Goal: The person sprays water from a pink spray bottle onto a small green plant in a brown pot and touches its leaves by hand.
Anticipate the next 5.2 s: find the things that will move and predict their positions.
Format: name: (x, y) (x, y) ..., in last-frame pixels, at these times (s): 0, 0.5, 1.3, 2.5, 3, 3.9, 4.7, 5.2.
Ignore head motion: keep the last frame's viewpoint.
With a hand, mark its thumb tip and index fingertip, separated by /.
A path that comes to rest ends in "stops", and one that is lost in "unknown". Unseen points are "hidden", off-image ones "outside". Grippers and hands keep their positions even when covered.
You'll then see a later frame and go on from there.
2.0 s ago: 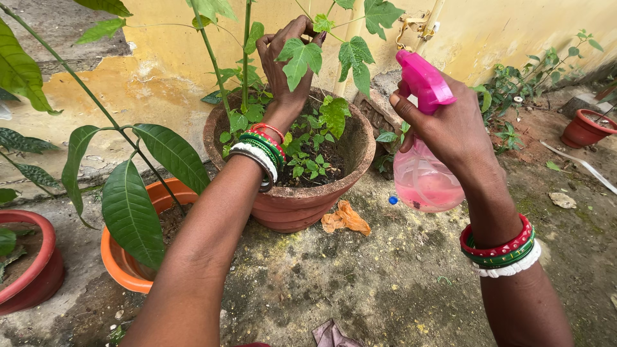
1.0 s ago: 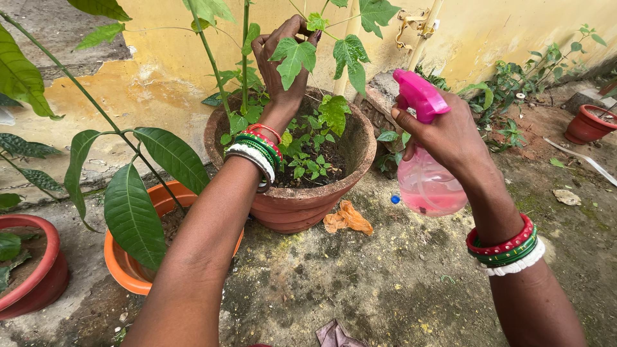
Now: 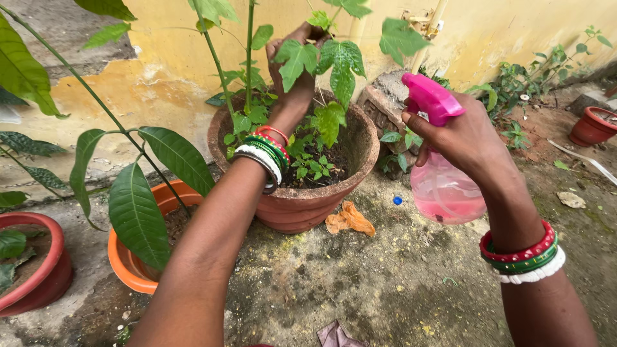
pink spray bottle: (443, 164) (447, 161) (441, 149) (432, 150) (435, 150) (436, 147) (434, 149) (432, 151)
small green plant with lobed leaves: (334, 48) (348, 61) (353, 71) stops
left hand: (321, 43)/(321, 37) (340, 48)/(333, 34) (350, 62)/(342, 49) (349, 61)/(342, 51) (347, 62)/(340, 50) (349, 63)/(342, 54) (346, 61)/(338, 53) (345, 61)/(336, 52)
right hand: (409, 117)/(411, 114) (412, 111)/(416, 104) (413, 95)/(417, 88) (407, 99)/(413, 97) (412, 97)/(418, 93) (415, 94)/(419, 86) (412, 98)/(417, 90) (408, 101)/(413, 93)

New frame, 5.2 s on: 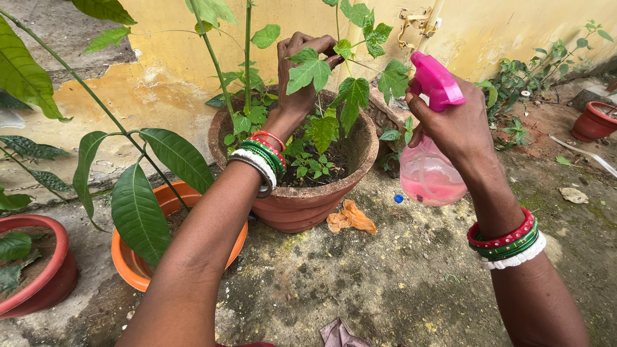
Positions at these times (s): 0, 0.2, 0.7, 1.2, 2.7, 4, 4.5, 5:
pink spray bottle: (432, 147) (433, 148) (436, 148) (437, 150) (437, 153) (452, 152) (438, 150) (422, 151)
small green plant with lobed leaves: (347, 67) (347, 68) (348, 68) (341, 60) (330, 61) (327, 75) (314, 70) (317, 68)
left hand: (343, 59)/(334, 50) (343, 59)/(335, 48) (342, 59)/(334, 47) (334, 52)/(325, 35) (325, 50)/(319, 40) (320, 63)/(300, 46) (308, 61)/(300, 40) (307, 60)/(301, 46)
right hand: (407, 98)/(411, 90) (408, 98)/(412, 92) (414, 97)/(421, 94) (413, 104)/(416, 101) (413, 106)/(417, 104) (420, 106)/(426, 99) (407, 110)/(410, 103) (390, 111)/(395, 108)

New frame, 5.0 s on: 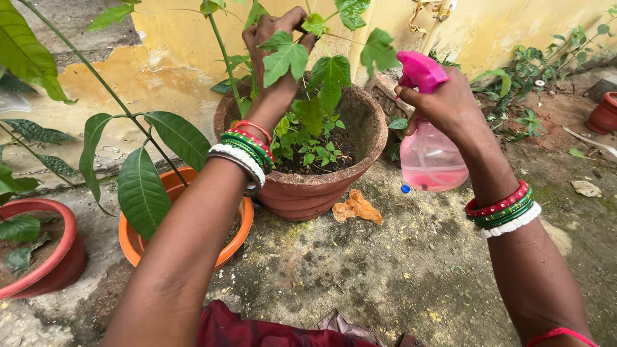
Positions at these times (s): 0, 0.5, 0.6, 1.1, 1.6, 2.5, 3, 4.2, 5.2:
pink spray bottle: (431, 134) (422, 135) (423, 133) (422, 131) (419, 134) (382, 125) (382, 126) (378, 129) (378, 129)
small green plant with lobed leaves: (323, 46) (318, 49) (318, 47) (320, 48) (318, 50) (304, 43) (297, 43) (302, 43) (301, 46)
left hand: (312, 38)/(306, 21) (303, 41)/(297, 21) (306, 40)/(299, 17) (310, 41)/(300, 17) (307, 39)/(296, 14) (290, 24)/(282, 9) (281, 26)/(271, 9) (291, 28)/(279, 5) (287, 33)/(279, 13)
right hand: (399, 92)/(404, 89) (393, 87)/(400, 89) (394, 87)/(403, 90) (397, 85)/(400, 86) (399, 87)/(402, 88) (371, 82)/(374, 80) (371, 84)/(373, 85) (361, 89)/(363, 66) (369, 86)/(374, 68)

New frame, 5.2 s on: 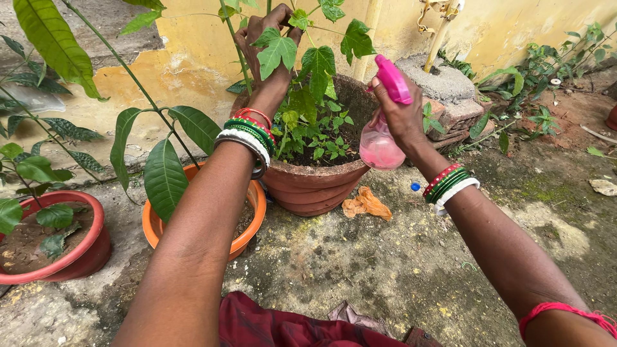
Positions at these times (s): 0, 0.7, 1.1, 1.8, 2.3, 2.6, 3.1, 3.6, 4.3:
pink spray bottle: (384, 123) (392, 123) (412, 114) stops
small green plant with lobed leaves: (310, 44) (314, 53) (318, 62) (323, 58) stops
left hand: (298, 32)/(291, 13) (306, 37)/(301, 18) (307, 48)/(311, 41) (305, 51)/(308, 47) (306, 58)/(307, 44) stops
right hand: (375, 82)/(381, 65) (385, 81)/(382, 71) (402, 61)/(403, 35) (395, 50)/(401, 34) (387, 56)/(396, 50) (384, 57)/(391, 54) (383, 60)/(391, 54) (388, 54)/(396, 52) (388, 58)/(396, 47)

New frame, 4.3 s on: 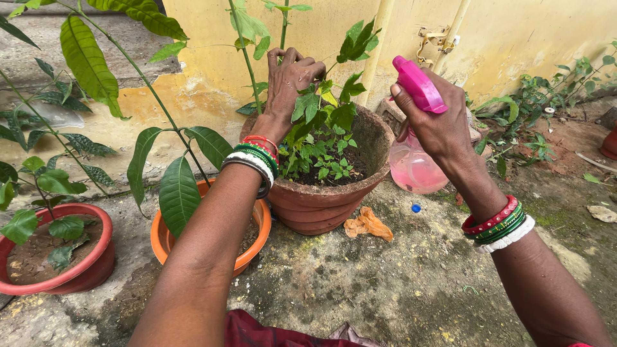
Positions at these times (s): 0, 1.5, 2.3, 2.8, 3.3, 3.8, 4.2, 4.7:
pink spray bottle: (419, 137) (446, 140) (438, 138) (430, 137) (422, 135) (419, 133) (416, 135) (431, 132)
small green plant with lobed leaves: (332, 87) (334, 96) (333, 109) (331, 110) (331, 99) (331, 87) (334, 87) (331, 79)
left hand: (318, 87)/(319, 79) (318, 84)/(322, 77) (313, 93)/(321, 84) (313, 108)/(310, 83) unknown
right hand: (395, 90)/(402, 80) (423, 87)/(433, 90) (415, 85)/(435, 77) unknown

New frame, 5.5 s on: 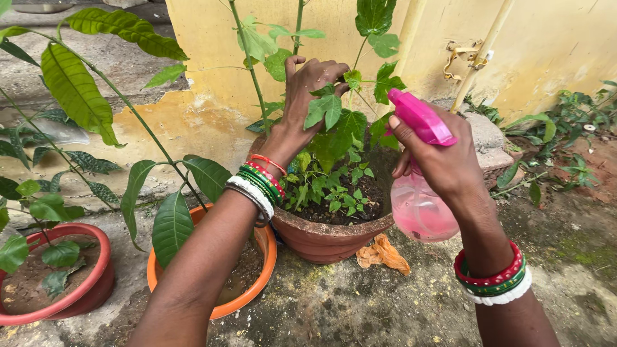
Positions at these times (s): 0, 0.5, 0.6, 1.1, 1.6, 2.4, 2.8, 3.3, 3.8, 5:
pink spray bottle: (424, 176) (420, 187) (420, 188) (421, 197) (415, 197) (426, 196) (426, 196) (425, 198) stops
right hand: (392, 124)/(394, 114) (376, 141)/(380, 125) (375, 143)/(377, 129) (374, 153)/(378, 143) (369, 150)/(373, 143) (383, 146)/(393, 145) (380, 148)/(389, 145) (377, 151)/(387, 147) (374, 154)/(384, 147) (369, 159)/(379, 154)

